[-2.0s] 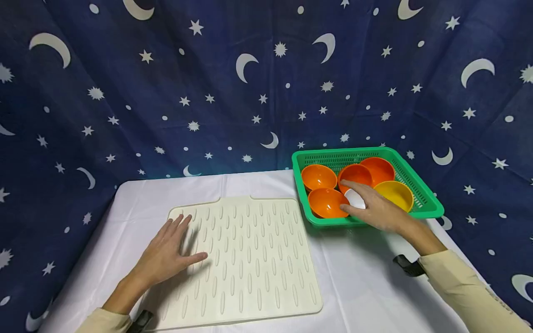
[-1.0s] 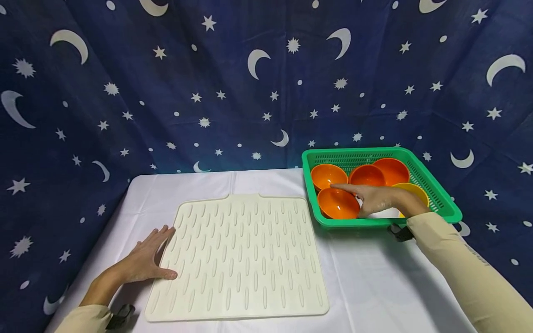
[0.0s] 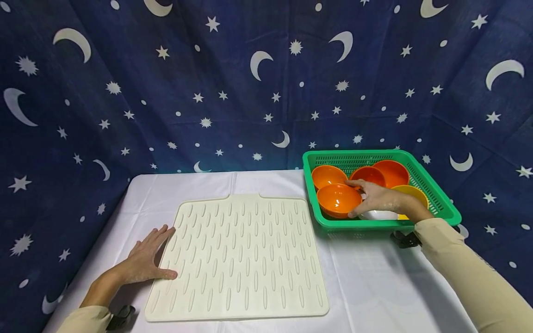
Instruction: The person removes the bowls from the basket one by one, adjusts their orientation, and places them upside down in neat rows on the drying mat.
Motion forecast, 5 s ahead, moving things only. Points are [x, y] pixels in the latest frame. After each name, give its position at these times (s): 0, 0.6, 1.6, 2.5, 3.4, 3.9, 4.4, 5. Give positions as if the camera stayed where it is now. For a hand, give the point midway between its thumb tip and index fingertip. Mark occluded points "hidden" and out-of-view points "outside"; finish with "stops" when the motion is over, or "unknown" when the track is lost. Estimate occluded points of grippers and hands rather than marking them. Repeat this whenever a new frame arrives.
orange plastic bowl: [339, 201] [340, 198] [345, 196] [341, 197] [331, 197] [320, 200] [307, 205] [289, 215]
left hand: [175, 254] [176, 254] [178, 249] [193, 238] [217, 237] [225, 234] [233, 229] [240, 222]
right hand: [349, 198] [348, 197] [352, 194] [347, 197] [338, 195] [326, 199] [315, 204] [295, 213]

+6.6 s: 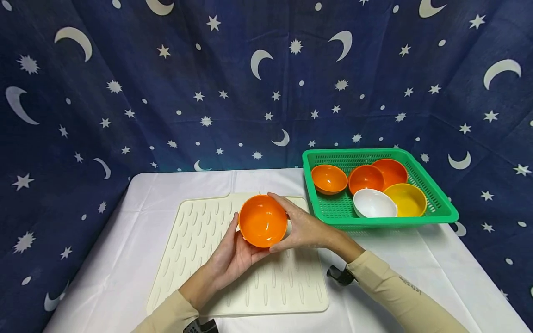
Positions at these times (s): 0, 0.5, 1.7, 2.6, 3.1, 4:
orange plastic bowl: [263, 221] [255, 219] [231, 215] [213, 212] [208, 212] [205, 215]
left hand: [250, 215] [243, 212] [230, 214] [212, 212] [207, 212] [204, 217]
right hand: [269, 222] [264, 208] [243, 212] [221, 212] [220, 212] [218, 217]

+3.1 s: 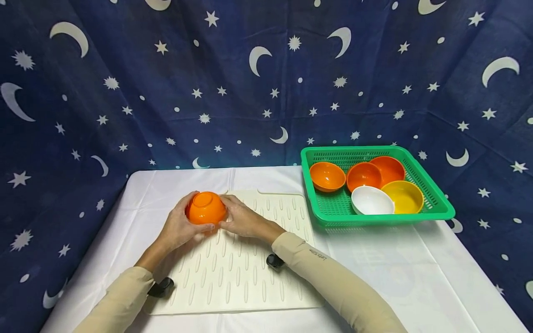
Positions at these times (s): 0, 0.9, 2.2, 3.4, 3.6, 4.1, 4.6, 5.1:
left hand: [206, 209] [203, 215] [198, 214] [206, 204] [202, 209] [175, 231] [168, 242] [170, 244]
right hand: [218, 210] [217, 215] [214, 224] unknown

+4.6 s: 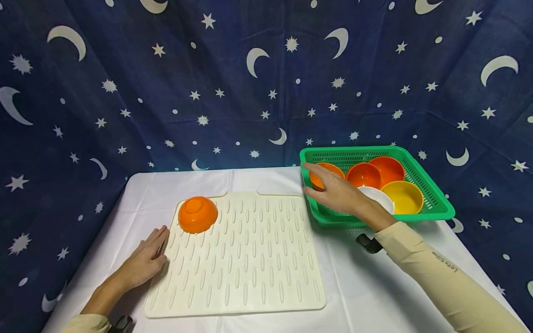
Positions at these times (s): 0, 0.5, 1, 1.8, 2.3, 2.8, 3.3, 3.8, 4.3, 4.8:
orange plastic bowl: [326, 176] [326, 176] [326, 178] [324, 177] [324, 174] [325, 170] [327, 172] [332, 170] [319, 184] [307, 194]
left hand: [167, 244] [169, 246] [170, 247] [169, 247] [169, 246] [169, 246] [169, 246] [165, 238] [171, 228] [188, 229]
right hand: [305, 177] [327, 176] [337, 176] [332, 179] [331, 176] [331, 171] [334, 173] [338, 171] [325, 185] [310, 195]

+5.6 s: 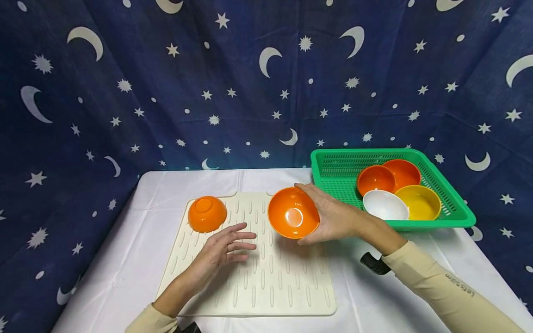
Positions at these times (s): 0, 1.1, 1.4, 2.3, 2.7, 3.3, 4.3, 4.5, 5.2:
orange plastic bowl: [294, 213] [269, 229] [266, 225] [263, 221] [260, 218] stops
left hand: [245, 229] [257, 218] [256, 218] [259, 221] [255, 217] [250, 216] [255, 216] [254, 217] [249, 212]
right hand: [297, 213] [273, 227] [275, 221] [273, 216] [269, 215] stops

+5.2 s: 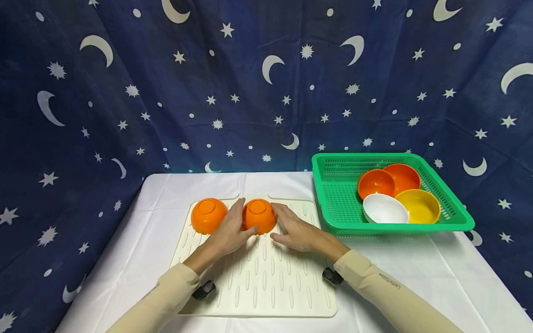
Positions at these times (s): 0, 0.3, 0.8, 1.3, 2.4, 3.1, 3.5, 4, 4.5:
left hand: [251, 214] [251, 219] [220, 245] [172, 250] [177, 256] stops
right hand: [271, 220] [271, 222] [284, 239] [295, 241] [348, 218] [397, 201] [402, 202] [401, 206] [394, 205]

